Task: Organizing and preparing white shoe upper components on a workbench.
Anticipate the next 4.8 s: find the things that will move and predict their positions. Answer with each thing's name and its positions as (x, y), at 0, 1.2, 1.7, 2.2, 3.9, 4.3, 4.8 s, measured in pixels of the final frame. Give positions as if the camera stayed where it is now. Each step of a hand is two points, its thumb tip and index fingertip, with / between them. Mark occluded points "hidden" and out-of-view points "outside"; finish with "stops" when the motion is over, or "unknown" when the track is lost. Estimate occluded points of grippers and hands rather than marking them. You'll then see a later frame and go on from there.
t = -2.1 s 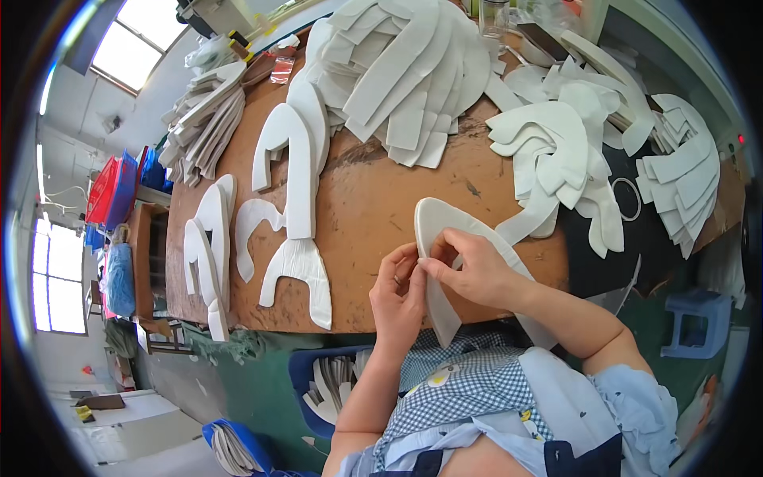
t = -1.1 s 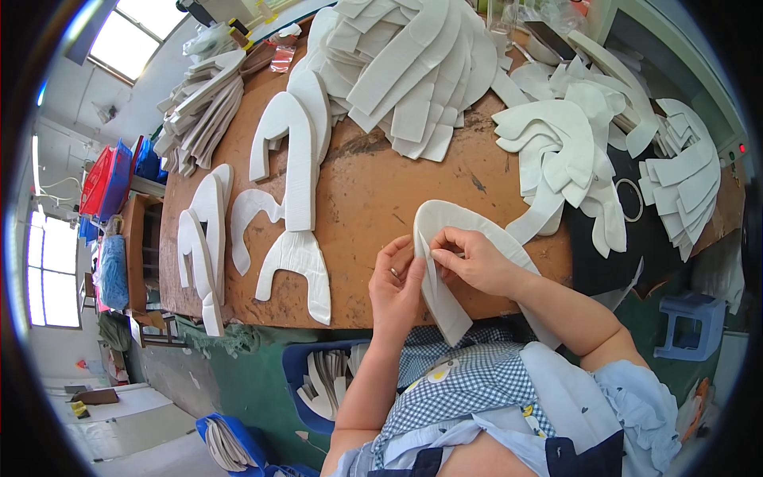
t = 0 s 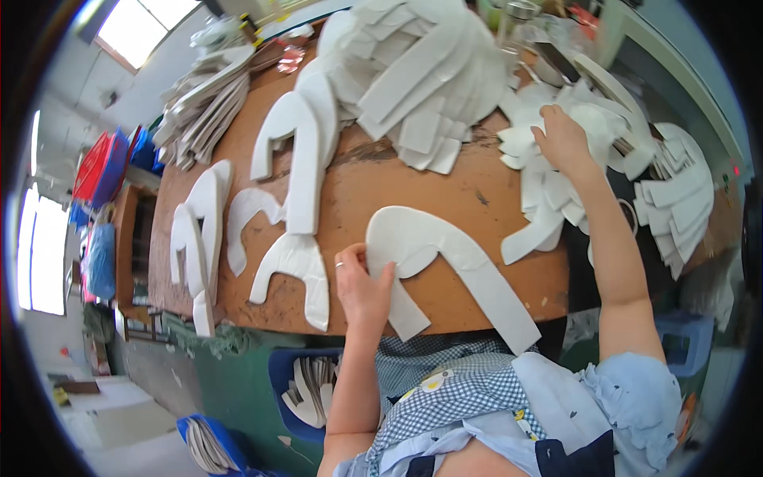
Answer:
white long-legged U-shaped shoe upper: (408, 229) (477, 18) (484, 77) stops
white long-legged U-shaped shoe upper: hidden (412, 230) (404, 236) (424, 216) (428, 238) stops
thin white toe lining piece: hidden hidden hidden (566, 144) (481, 171) (452, 259) (433, 241)
left hand: (390, 266)/(366, 249) (448, 290)/(447, 266) (422, 297)/(423, 272) (458, 269)/(438, 224) (454, 287)/(412, 233) (422, 281)/(420, 285) (399, 250)/(394, 262)
right hand: (537, 127)/(538, 124) outside (451, 30)/(462, 3) (582, 167)/(594, 165) (504, 169)/(504, 157) (473, 250)/(471, 247) (442, 225)/(451, 226)

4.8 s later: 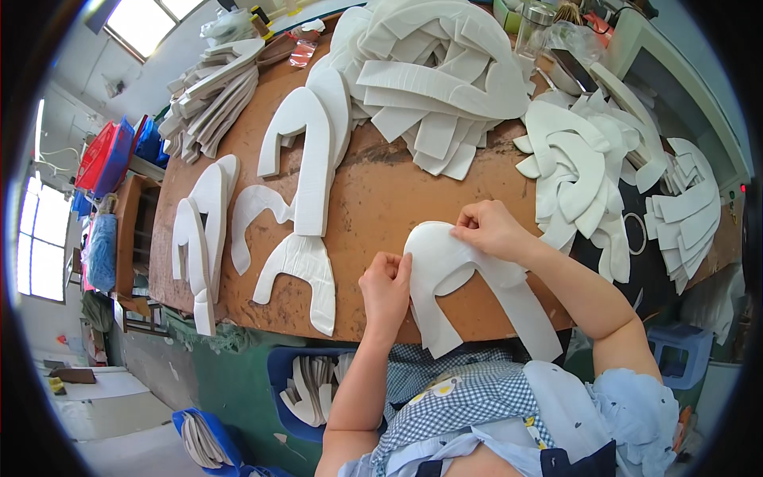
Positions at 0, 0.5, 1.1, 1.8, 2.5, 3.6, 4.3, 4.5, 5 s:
white long-legged U-shaped shoe upper: (441, 242) (439, 246) (439, 250) (447, 245) (446, 239) outside (436, 2) stops
thin white toe lining piece: (444, 248) (441, 251) (436, 254) (447, 242) (438, 239) outside (436, 2) stops
wrinkled white toe lining stack: (303, 256) (303, 256) (303, 256) (303, 256) (303, 256) (300, 258) (320, 277) stops
translucent curved strip: (254, 198) (254, 198) (254, 198) (254, 198) (254, 198) (254, 198) (246, 207) (266, 247) (441, 279)
left hand: (409, 256)/(403, 268) (408, 255)/(399, 268) (414, 303)/(396, 290) (467, 286)/(466, 242) (462, 291)/(461, 247) (288, 279)/(269, 272) (280, 219)/(269, 205) (314, 235)/(306, 215) (452, 315)/(466, 299)
right hand: (453, 232)/(463, 234) (453, 233)/(463, 233) (450, 239)/(460, 231) (497, 259)/(502, 239) (470, 274)/(478, 232) (455, 12)/(456, 8) (416, 302)/(405, 287) (456, 282)/(444, 276) (455, 281)/(438, 271)

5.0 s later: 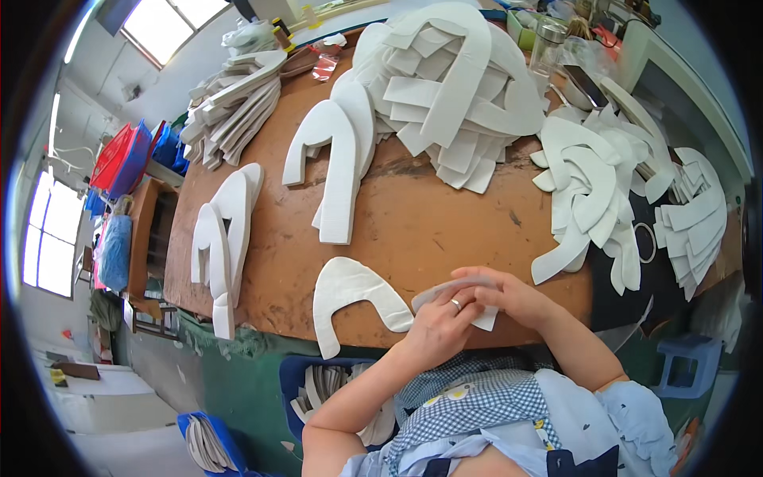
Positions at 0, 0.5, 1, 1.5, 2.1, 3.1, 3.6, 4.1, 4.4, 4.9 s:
wrinkled white toe lining stack: (347, 280) (347, 280) (347, 282) (355, 279) (346, 285) (441, 250) (453, 245) stops
translucent curved strip: (459, 286) (457, 286) (538, 173) (642, 95) (635, 100) hidden hidden hidden hidden hidden
smooth white U-shaped lining piece: hidden hidden hidden hidden hidden (554, 115) (592, 155) (550, 179) (552, 172) (560, 174)
thick stack of white U-shaped shoe uppers: (328, 122) (328, 122) (328, 122) (328, 122) (328, 122) (328, 122) (328, 122) (313, 140) (333, 195) (350, 219)
left hand: (469, 322)/(483, 305) (444, 296)/(432, 273) (376, 286)/(376, 275) (373, 293)/(368, 290) (362, 298)/(359, 298) (477, 306)/(466, 280) (425, 284)/(405, 270) (317, 221)/(286, 206) (354, 312)/(318, 293) (387, 315)/(367, 299)
right hand: (473, 288)/(456, 279) (472, 299)/(458, 305) (550, 196)/(543, 184) (637, 95)/(638, 99) (638, 114)/(644, 105) (596, 154)/(600, 143) (604, 202)/(604, 188) (584, 217)/(579, 204) (579, 219)/(571, 197) (481, 266)/(494, 241)

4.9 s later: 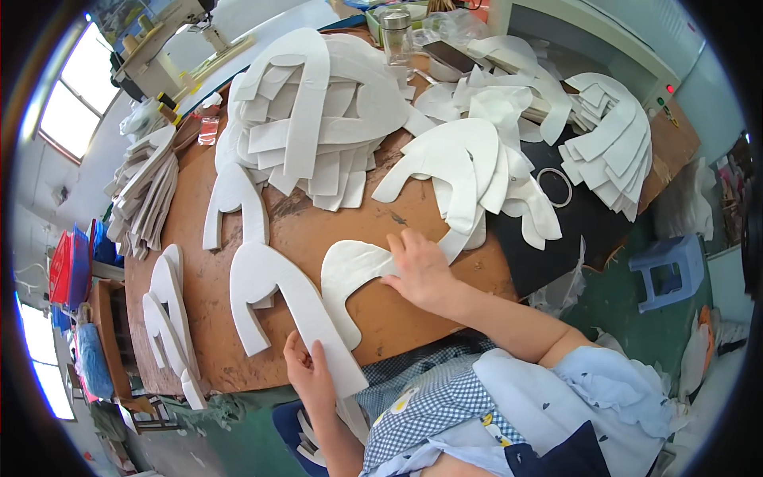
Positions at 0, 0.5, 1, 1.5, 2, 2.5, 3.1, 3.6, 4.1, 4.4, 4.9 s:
wrinkled white toe lining stack: (353, 262) (412, 159) (361, 240) (333, 263) (353, 273) (363, 251) (288, 311) (306, 292) (270, 303) (304, 273) (263, 289)
thick stack of white U-shaped shoe uppers: (259, 267) (309, 236) (372, 244) stops
thin white toe lining piece: hidden hidden hidden hidden hidden hidden hidden hidden hidden (324, 279) (395, 167)
left hand: (318, 344)/(298, 334) (400, 319)/(365, 299) (396, 269)/(382, 257) (370, 289)/(371, 280) (389, 295)/(390, 287) (342, 293)/(345, 289) (265, 320)/(271, 315) (335, 310)/(327, 306) (266, 323)/(263, 314) (326, 299)/(321, 291) (256, 317)/(250, 311)
right hand: (390, 271)/(395, 244) (457, 191)/(452, 178) (422, 275)/(397, 247) (397, 308)/(378, 264) (391, 301)/(376, 272) (403, 246)/(394, 250) (470, 161)/(458, 147) (356, 311)/(328, 288) (420, 204)/(402, 189) (336, 300)/(319, 282) (419, 175)/(404, 172)

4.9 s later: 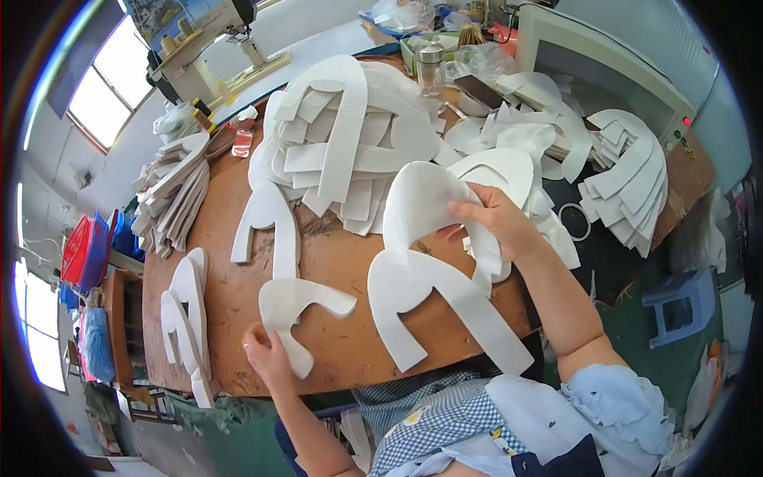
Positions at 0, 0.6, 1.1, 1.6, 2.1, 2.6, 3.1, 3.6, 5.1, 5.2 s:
thin white toe lining piece: (427, 197) (405, 276) (403, 273) (399, 273) (402, 274) (402, 262) (404, 262) (405, 270) (410, 273) (413, 275)
left hand: (278, 325)/(272, 319) (382, 305)/(383, 315) (377, 298)/(376, 311) (383, 311)/(368, 307) (386, 329)/(362, 310) (436, 302)/(428, 264) (434, 304)/(433, 266) (398, 276)/(372, 255) (390, 273)/(381, 254) (399, 260)/(398, 241)
right hand: (449, 206)/(435, 203) (423, 263)/(428, 262) (412, 255)/(424, 255) (408, 253)/(421, 250) (409, 254)/(421, 253) (455, 277)/(456, 257) (463, 277)/(466, 254) (440, 307)/(438, 262) (426, 254)/(431, 251) (423, 256)/(428, 252)

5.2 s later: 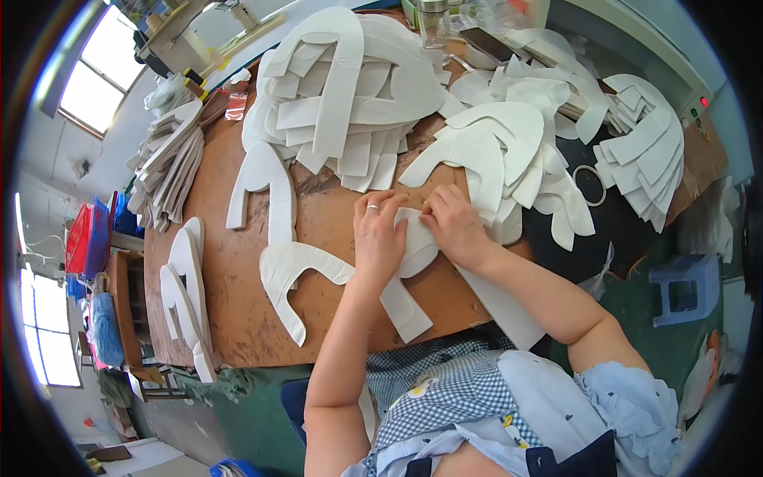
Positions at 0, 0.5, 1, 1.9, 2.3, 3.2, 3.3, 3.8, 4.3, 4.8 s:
thick stack of white U-shaped shoe uppers: (411, 233) (409, 237) (408, 241) (411, 234) (408, 232) (350, 227) (347, 230) (335, 229) (336, 194) (419, 145)
thin white toe lining piece: (415, 237) (413, 241) (410, 247) (413, 238) (411, 235) (353, 231) (348, 234) (334, 234) (334, 198) hidden
single U-shaped shoe upper with tan underside: hidden hidden hidden hidden hidden (350, 228) (347, 231) (333, 232) (332, 197) (271, 186)
left hand: (399, 221)/(399, 201) (405, 215)/(406, 206) (403, 226)/(402, 220) (401, 259)/(382, 225) (406, 263)/(370, 228) (422, 266)/(409, 261) (418, 267)/(399, 264) (406, 276)/(402, 276) (417, 283)/(411, 282) (252, 315)/(247, 315)
right hand: (426, 217)/(431, 213) (422, 220)/(424, 211) (420, 231)/(422, 225) (501, 166)/(499, 129) (459, 284)/(463, 234) (430, 259)/(427, 240) (427, 266)/(418, 242) (418, 277)/(411, 255) (423, 281)/(420, 254) (486, 204)/(480, 185)

